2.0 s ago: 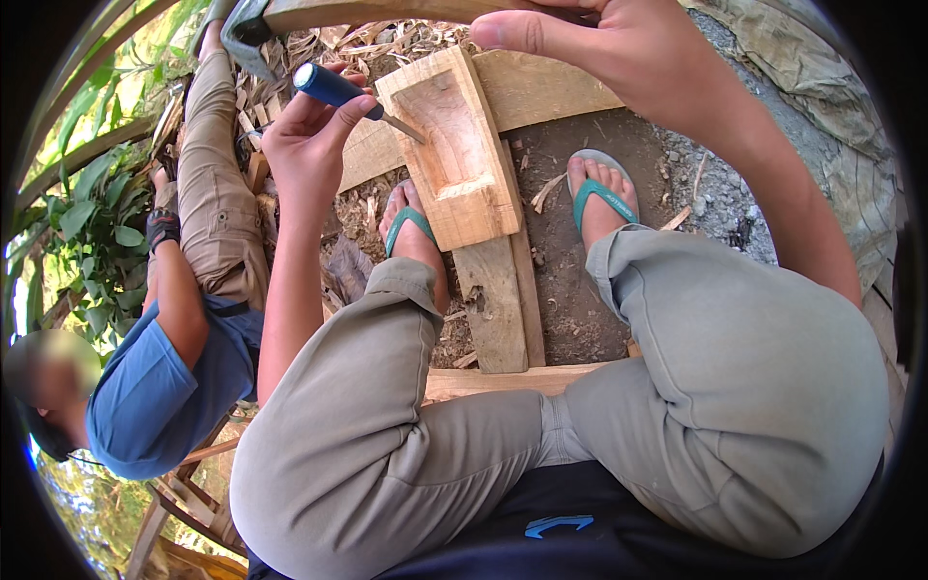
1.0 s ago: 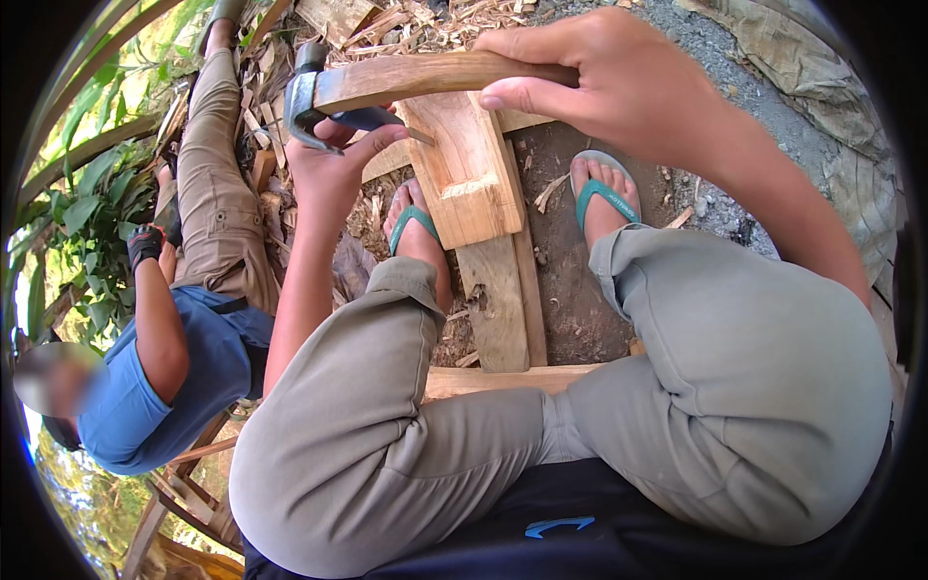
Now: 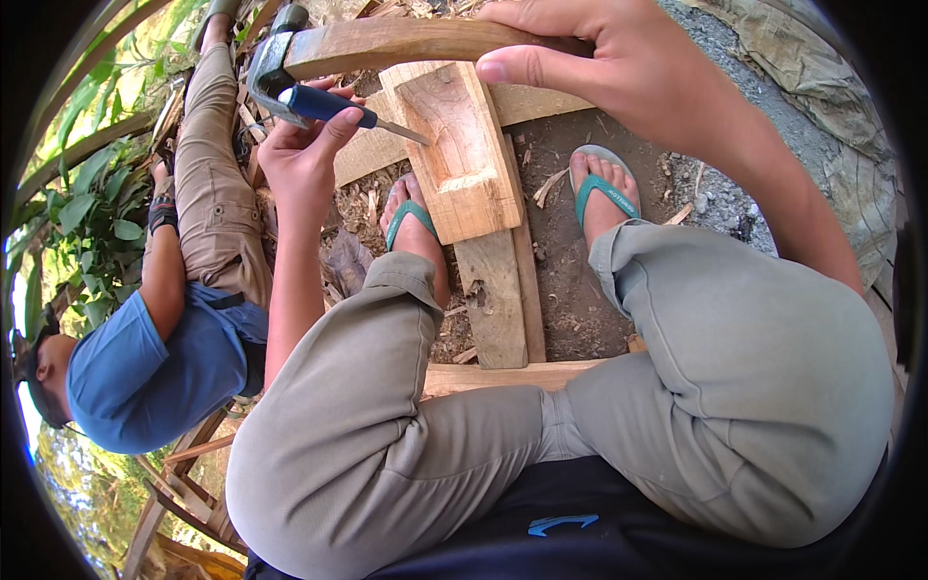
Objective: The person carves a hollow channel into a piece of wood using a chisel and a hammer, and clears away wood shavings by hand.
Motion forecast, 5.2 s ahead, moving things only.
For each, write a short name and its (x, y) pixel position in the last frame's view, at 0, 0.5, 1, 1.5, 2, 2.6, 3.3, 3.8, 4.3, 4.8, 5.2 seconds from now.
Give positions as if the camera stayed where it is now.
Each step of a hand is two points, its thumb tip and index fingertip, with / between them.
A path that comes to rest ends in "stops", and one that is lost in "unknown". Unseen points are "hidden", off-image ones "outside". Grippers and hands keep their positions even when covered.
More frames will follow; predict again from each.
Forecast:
blue-handled chisel: (365, 117) (399, 128) (366, 119) (354, 84) (388, 69) (391, 64) (385, 78) (391, 72) (396, 70) (404, 70) (405, 70)
claw hammer with wooden handle: (406, 41) (421, 84) (412, 35) (429, 4) outside outside outside (470, 4) hidden hidden hidden
left hand: (355, 109)/(337, 82) (381, 128)/(364, 105) (343, 106)/(333, 84) (328, 66)/(322, 38) (377, 44)/(362, 25) (389, 38)/(383, 30) (374, 48)/(368, 35) (381, 45)/(377, 33) (389, 40)/(383, 28) (395, 39)/(393, 34) (397, 36)/(396, 31)
right hand: (496, 71)/(481, 48) (499, 105)/(482, 58) (508, 64)/(497, 47) (519, 23)/(496, 3) (501, 11)/outside outside outside (481, 11)/outside outside outside outside

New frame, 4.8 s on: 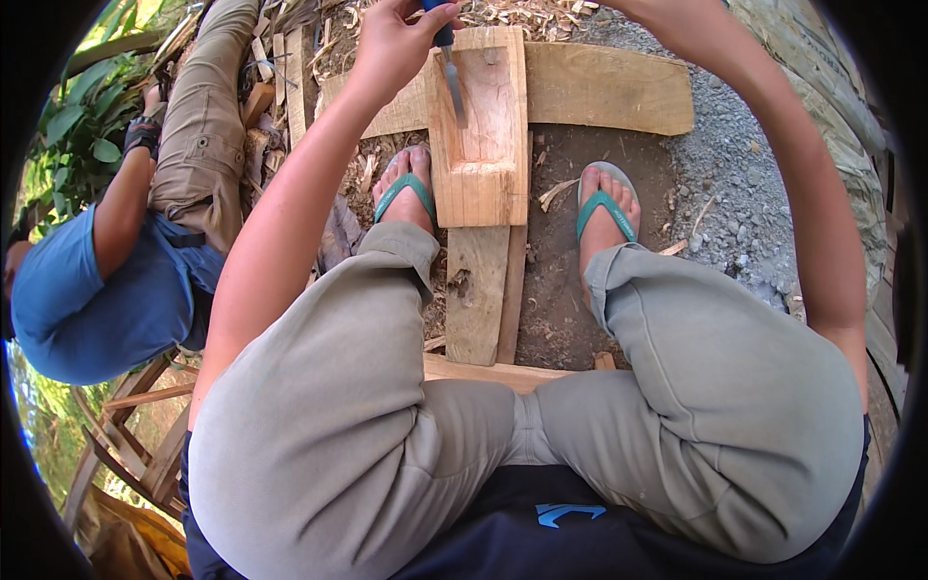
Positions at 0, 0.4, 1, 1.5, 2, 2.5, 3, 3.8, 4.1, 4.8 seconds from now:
blue-handled chisel: (444, 39) (444, 40) (452, 45) (449, 46) (454, 48) (447, 52) (450, 66) (446, 51) stops
claw hammer with wooden handle: hidden hidden hidden hidden hidden (701, 45) hidden hidden (709, 66) hidden
left hand: (446, 6)/(445, 1) (448, 3)/outside (460, 9)/(455, 3) (457, 12)/(452, 7) (457, 13)/(454, 6) (453, 17)/(452, 8) (453, 31)/(451, 19) (449, 14)/(450, 3) stops
right hand: outside outside outside outside outside outside outside/(571, 10) outside outside outside

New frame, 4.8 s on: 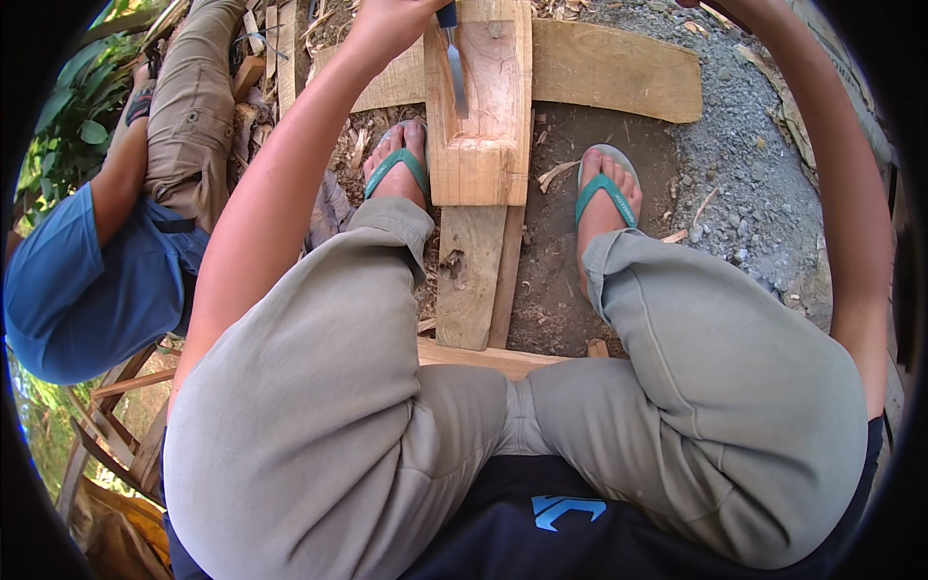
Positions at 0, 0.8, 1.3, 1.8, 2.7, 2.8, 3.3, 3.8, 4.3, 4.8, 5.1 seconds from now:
blue-handled chisel: (448, 26) (461, 40) (450, 22) (460, 25) (455, 27) (453, 27) (445, 29) (442, 34) (445, 40) (445, 14) (452, 16)
claw hammer with wooden handle: hidden hidden (736, 56) hidden hidden hidden (720, 41) (719, 51) (718, 60) (721, 56) (733, 50)
left hand: outside (464, 7)/outside outside outside outside outside outside outside outside outside outside

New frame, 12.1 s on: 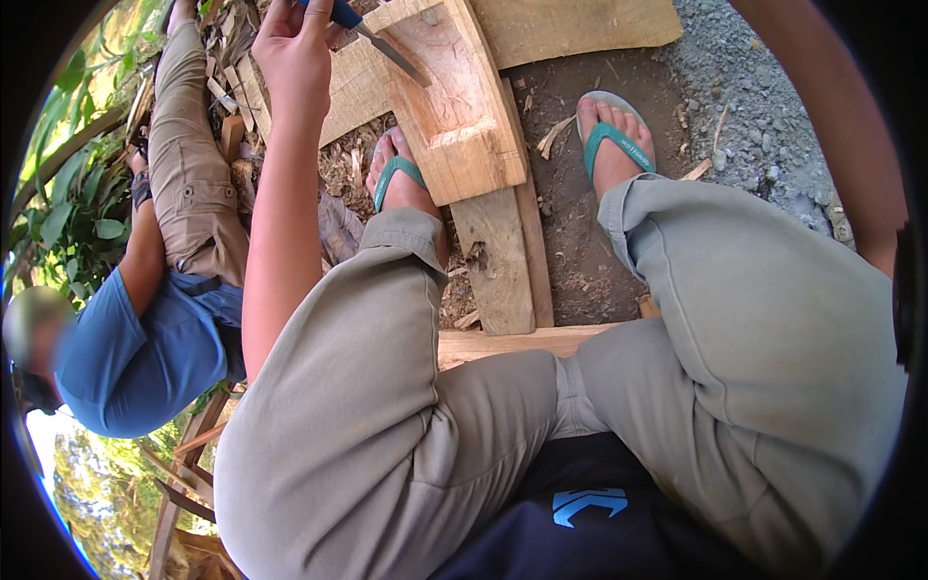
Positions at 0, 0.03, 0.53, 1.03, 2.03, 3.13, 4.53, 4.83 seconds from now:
blue-handled chisel: (357, 25) (357, 24) (369, 12) (365, 18) (368, 18) (374, 17) (381, 18) (387, 33)

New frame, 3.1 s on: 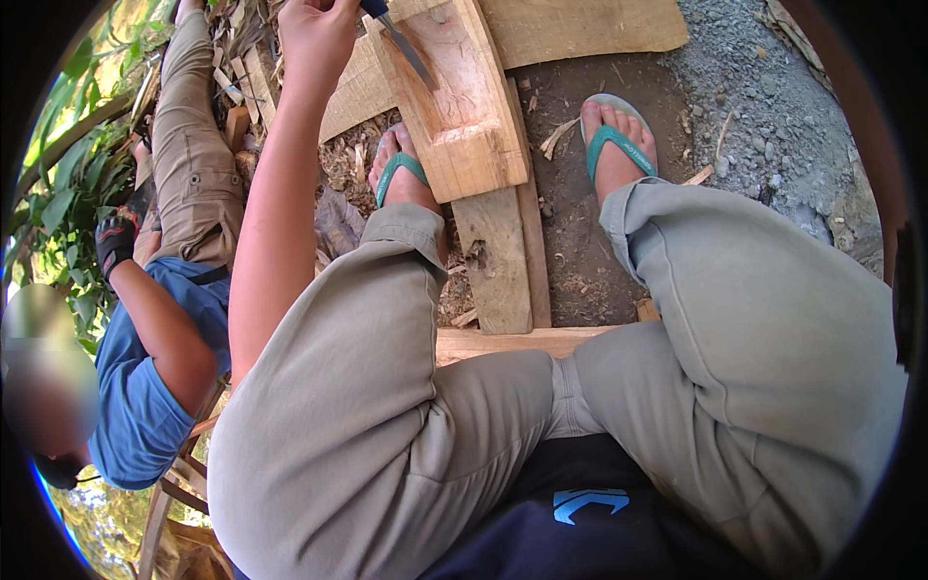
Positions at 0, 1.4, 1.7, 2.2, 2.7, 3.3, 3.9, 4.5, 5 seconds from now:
blue-handled chisel: (380, 14) (387, 16) (392, 30) (388, 15) (391, 18) (378, 21) (388, 30) (357, 13) (348, 16)

